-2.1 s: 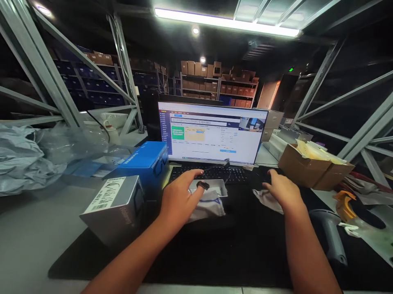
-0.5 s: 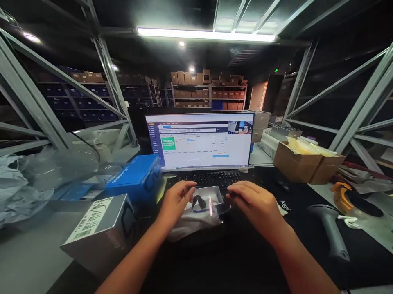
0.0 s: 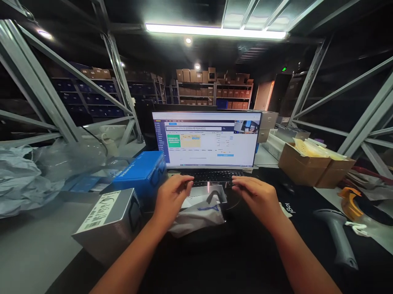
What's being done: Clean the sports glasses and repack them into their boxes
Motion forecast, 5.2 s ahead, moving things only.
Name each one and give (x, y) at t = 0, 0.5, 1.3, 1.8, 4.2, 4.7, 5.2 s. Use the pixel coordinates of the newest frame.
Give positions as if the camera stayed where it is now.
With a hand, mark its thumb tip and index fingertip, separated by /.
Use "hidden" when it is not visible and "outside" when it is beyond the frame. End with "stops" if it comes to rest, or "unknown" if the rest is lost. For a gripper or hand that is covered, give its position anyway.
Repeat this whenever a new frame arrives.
sports glasses: (212, 194) (214, 199) (216, 202) (215, 203) hidden hidden (230, 258)
grey drawstring pouch: (198, 217) (198, 217) (198, 217) (198, 217) (173, 257) (180, 255) (184, 258)
left hand: (192, 182)/(194, 181) (190, 194)/(194, 195) (189, 199)/(196, 199) (196, 200)/(200, 199) (164, 259)/(163, 270) (177, 267)/(180, 259) (176, 259)/(184, 264)
right hand: (237, 186)/(231, 184) (232, 185)/(229, 182) (229, 189)/(227, 187) (227, 192)/(227, 188) unknown

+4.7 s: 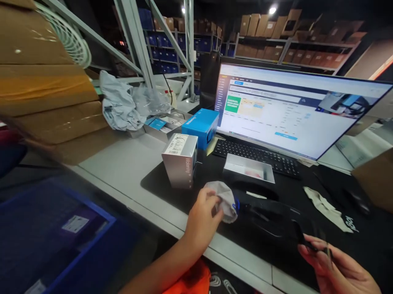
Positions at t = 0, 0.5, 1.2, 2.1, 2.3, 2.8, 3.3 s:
sports glasses: hidden (276, 227) (261, 228) (284, 208) (311, 203) (292, 229) (281, 213)
grey drawstring pouch: (222, 201) (233, 205) (231, 207) (259, 191) (286, 190) (270, 194) (256, 190)
left hand: (220, 208)/(223, 204) (228, 203)/(233, 210) (227, 213)/(229, 225) (251, 180)/(250, 192) (285, 185)/(280, 195) (267, 202)/(265, 215) (259, 205)/(257, 216)

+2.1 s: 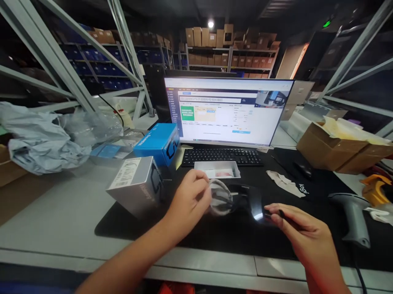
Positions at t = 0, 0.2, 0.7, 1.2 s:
sports glasses: (246, 203) (263, 190) (257, 218) (245, 207)
grey drawstring pouch: (218, 197) (237, 189) (234, 193) (222, 194)
left hand: (208, 189)/(209, 202) (235, 184)/(231, 196) (230, 203)/(231, 215) (224, 208)/(225, 220)
right hand: (271, 214)/(269, 212) (297, 210)/(293, 204) (283, 241)/(276, 230) (260, 216)/(259, 214)

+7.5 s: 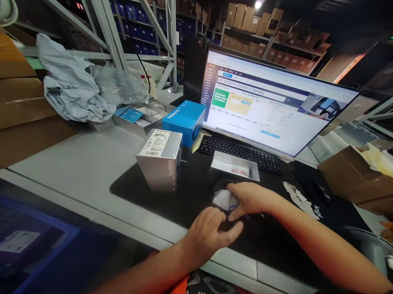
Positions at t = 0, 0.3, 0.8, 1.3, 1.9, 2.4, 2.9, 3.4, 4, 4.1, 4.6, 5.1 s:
grey drawstring pouch: (226, 200) (228, 206) (237, 214) (237, 214) (237, 214) (237, 214) hidden hidden hidden hidden hidden hidden
black zippered glasses case: (238, 214) (231, 218) (235, 218) (241, 219) (247, 218) (244, 220) (249, 214) (245, 213) (225, 204) (225, 205) (229, 212) (241, 214)
left hand: (223, 223)/(241, 223) (220, 225)/(222, 217) (213, 226)/(217, 212) (216, 217)/(237, 199) (233, 223)/(236, 185) (220, 219)/(237, 200) (231, 217)/(249, 192) (228, 225)/(241, 188) (227, 208)/(214, 178) (225, 214)/(221, 186) (231, 226)/(233, 195) (246, 246)/(236, 185)
right hand: (232, 218)/(229, 193) (240, 213)/(232, 199) (249, 244)/(250, 212) (261, 244)/(255, 229) (269, 238)/(268, 217) (270, 227)/(265, 233) (282, 230)/(282, 243) (254, 208)/(262, 222) (248, 241)/(243, 252) (244, 241)/(240, 254) (241, 249)/(240, 257) (260, 238)/(254, 257)

